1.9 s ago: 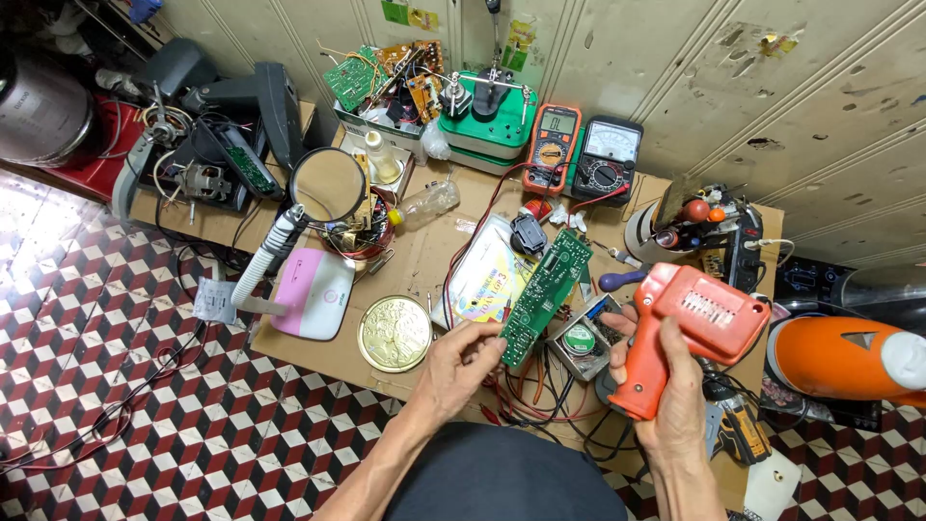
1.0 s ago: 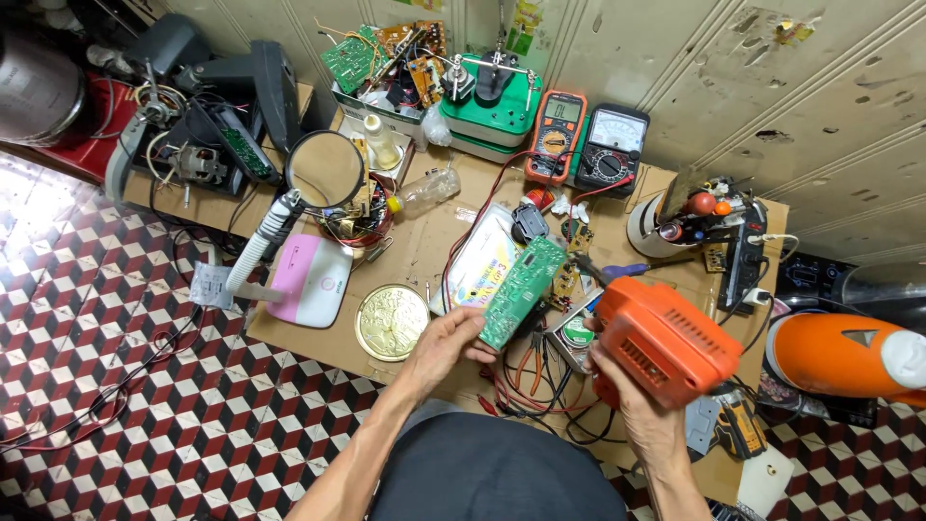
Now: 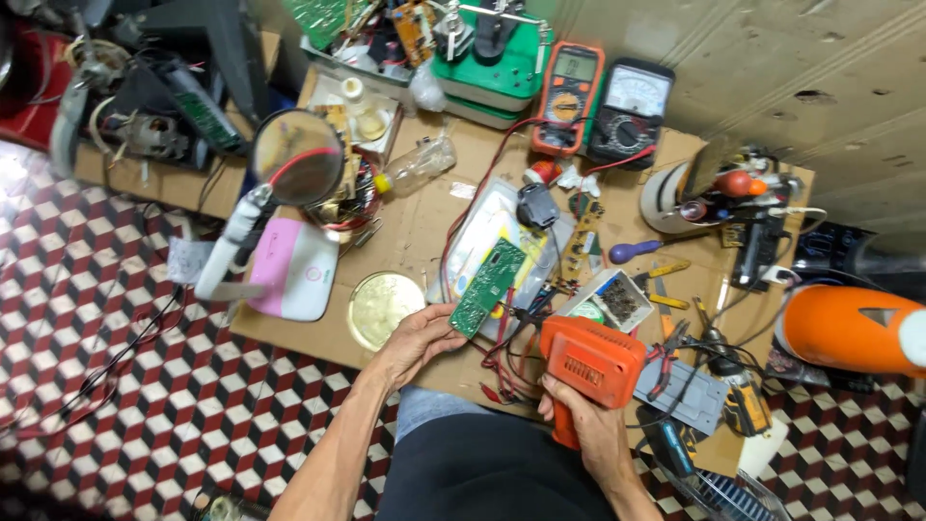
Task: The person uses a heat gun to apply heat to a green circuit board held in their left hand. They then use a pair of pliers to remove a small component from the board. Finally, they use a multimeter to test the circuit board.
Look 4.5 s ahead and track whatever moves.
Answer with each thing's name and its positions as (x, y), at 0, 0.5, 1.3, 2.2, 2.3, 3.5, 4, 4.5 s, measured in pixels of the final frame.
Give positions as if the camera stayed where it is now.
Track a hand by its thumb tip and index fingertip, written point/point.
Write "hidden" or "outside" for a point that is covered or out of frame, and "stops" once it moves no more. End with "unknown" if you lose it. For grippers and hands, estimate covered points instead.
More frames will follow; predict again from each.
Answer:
orange soldering gun: (589, 365) (696, 366) (673, 332) (683, 338) (688, 351) (549, 335) stops
left hand: (451, 320)/(464, 310) (448, 304)/(460, 292) (453, 303)/(460, 294) (456, 311)/(462, 300) (457, 312)/(465, 299) (457, 310)/(465, 299) (458, 311)/(464, 297) (464, 313)/(470, 294)
right hand: (551, 378)/(546, 380) (654, 366)/(652, 369) (637, 336)/(637, 335) (641, 346)/(651, 339) (643, 357)/(654, 351) (517, 359)/(516, 355) stops

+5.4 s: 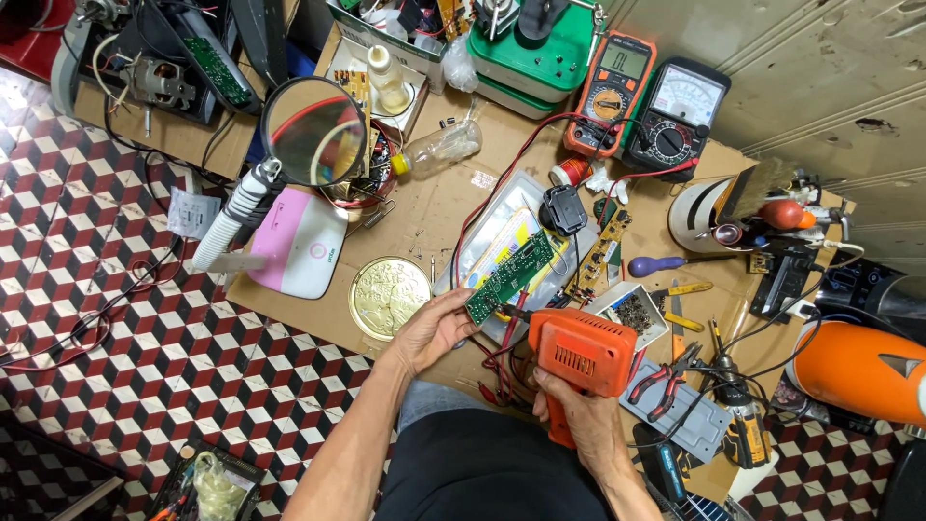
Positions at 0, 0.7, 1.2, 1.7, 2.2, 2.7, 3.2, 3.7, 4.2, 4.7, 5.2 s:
long green circuit board: (509, 278) (513, 273) (505, 276) (511, 289) (532, 363) (520, 354) (485, 350) (475, 375) (491, 377) (498, 376) (499, 374)
orange soldering gun: (580, 353) (577, 355) (576, 360) (671, 359) (691, 334) (674, 400) (600, 449) (619, 463) (625, 463) (623, 455) (623, 452)
left hand: (466, 293)/(479, 291) (476, 301)/(489, 294) (478, 309)/(492, 303) (480, 324)/(495, 321) (475, 353)/(482, 362) (458, 306)/(485, 313) (454, 287)/(493, 281) (459, 311)/(488, 308) (482, 314)/(509, 310) (488, 309)/(519, 304) (491, 307)/(519, 308)
right hand: (541, 372)/(537, 372) (540, 374)/(537, 374) (540, 380)/(540, 380) (607, 360)/(605, 349) (620, 339)/(636, 309) (596, 380)/(629, 361) (536, 417)/(598, 403) (546, 454)/(591, 410) (557, 456)/(591, 415) (553, 443)/(580, 413) (552, 441)/(576, 412)

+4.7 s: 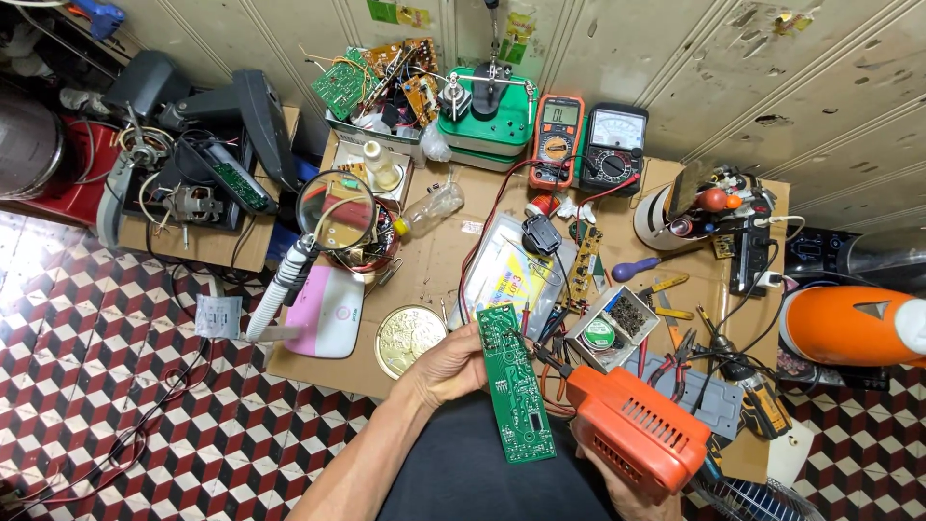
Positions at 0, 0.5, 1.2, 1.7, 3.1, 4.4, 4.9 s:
orange soldering gun: (637, 430) (635, 425) (633, 424) (634, 424) (636, 424) (633, 427) (651, 414)
right hand: (575, 434)/(592, 401) (574, 430)/(587, 400) (575, 431)/(593, 397) (576, 430)/(591, 394) (585, 435)/(591, 420) (579, 441)/(590, 414) (586, 413)/(615, 372)

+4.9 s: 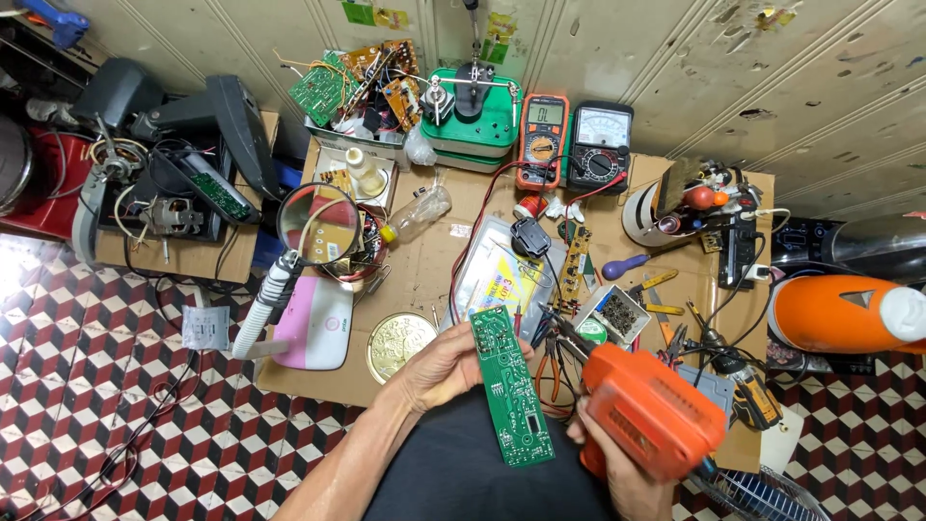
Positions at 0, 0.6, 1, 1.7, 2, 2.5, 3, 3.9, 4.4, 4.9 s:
long green circuit board: (511, 385) (520, 344) (555, 328) (568, 314) (566, 313) (566, 318) (563, 319) (568, 323) (573, 323) (568, 329)
orange soldering gun: (647, 414) (614, 349) (653, 314) (664, 322) (667, 323) (658, 322) stops
left hand: (487, 324)/(515, 323) (505, 315)/(510, 316) (565, 382)/(569, 363) (580, 390)/(576, 373) (576, 387)/(572, 360) (577, 385)/(575, 363) (574, 386)/(571, 366) (572, 392)/(560, 362) (577, 396)/(565, 369) (579, 396)/(591, 372)
right hand: (582, 416)/(609, 373) (567, 358)/(556, 346) (622, 318)/(587, 291) (631, 322)/(618, 290) (628, 321)/(619, 290) (615, 323)/(613, 291) (612, 323)/(608, 293) (610, 323)/(591, 300) (616, 326)/(598, 300) (612, 327)/(592, 305)

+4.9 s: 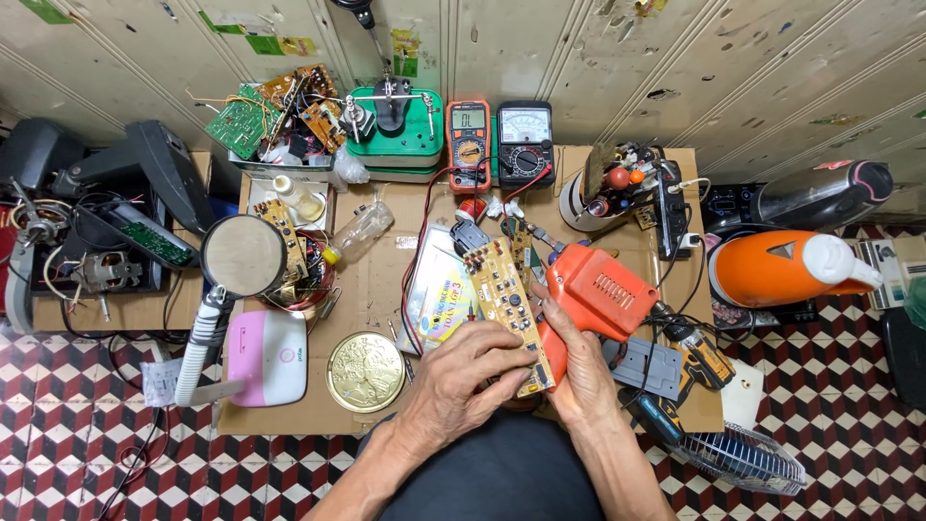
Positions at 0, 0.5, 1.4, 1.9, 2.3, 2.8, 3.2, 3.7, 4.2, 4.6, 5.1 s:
long green circuit board: (508, 316) (509, 316) (444, 347) (443, 368) (444, 371) (448, 370) stops
orange soldering gun: (595, 298) (593, 297) (617, 351) (584, 368) (576, 379) (572, 376) (573, 379) (571, 378) stops
left hand: (522, 379)/(527, 354) (526, 377)/(531, 353) (417, 299)/(439, 289) (419, 321)/(438, 315) (422, 325)/(441, 320) (429, 326)/(447, 322) stops
right hand: (552, 306)/(536, 289) (553, 306)/(536, 289) (552, 370)/(541, 357) (530, 394)/(530, 388) (526, 407)/(534, 402) (524, 403)/(530, 397) (525, 406)/(529, 407) (525, 407)/(530, 401) (520, 413)/(527, 396) stops

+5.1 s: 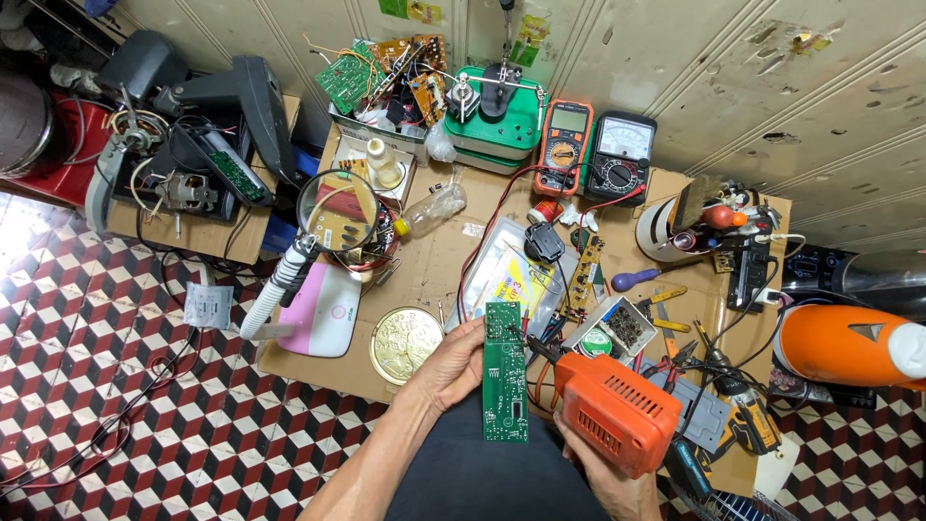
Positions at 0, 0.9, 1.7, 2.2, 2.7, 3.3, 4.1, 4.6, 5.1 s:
long green circuit board: (505, 370) (505, 369) (504, 371) (506, 365) (495, 332) (490, 324) (518, 363) (518, 381) (544, 346)
orange soldering gun: (616, 411) (615, 409) (611, 416) (643, 426) (687, 421) (688, 415) (623, 347) (662, 345) (662, 345)
left hand: (494, 322)/(512, 316) (494, 319)/(511, 312) (496, 325)/(512, 321) (494, 320)/(514, 318) (493, 294)/(506, 291) (492, 283)/(501, 281) (527, 307)/(535, 314) (553, 337)/(547, 324) (564, 339)/(555, 304)
right hand: (564, 430)/(572, 413) (566, 430)/(571, 410) (565, 430)/(577, 400) (575, 429)/(608, 387) (626, 412)/(631, 404) (632, 412)/(654, 392) (627, 371)/(656, 349) (608, 336)/(590, 331) (584, 337)/(573, 332)

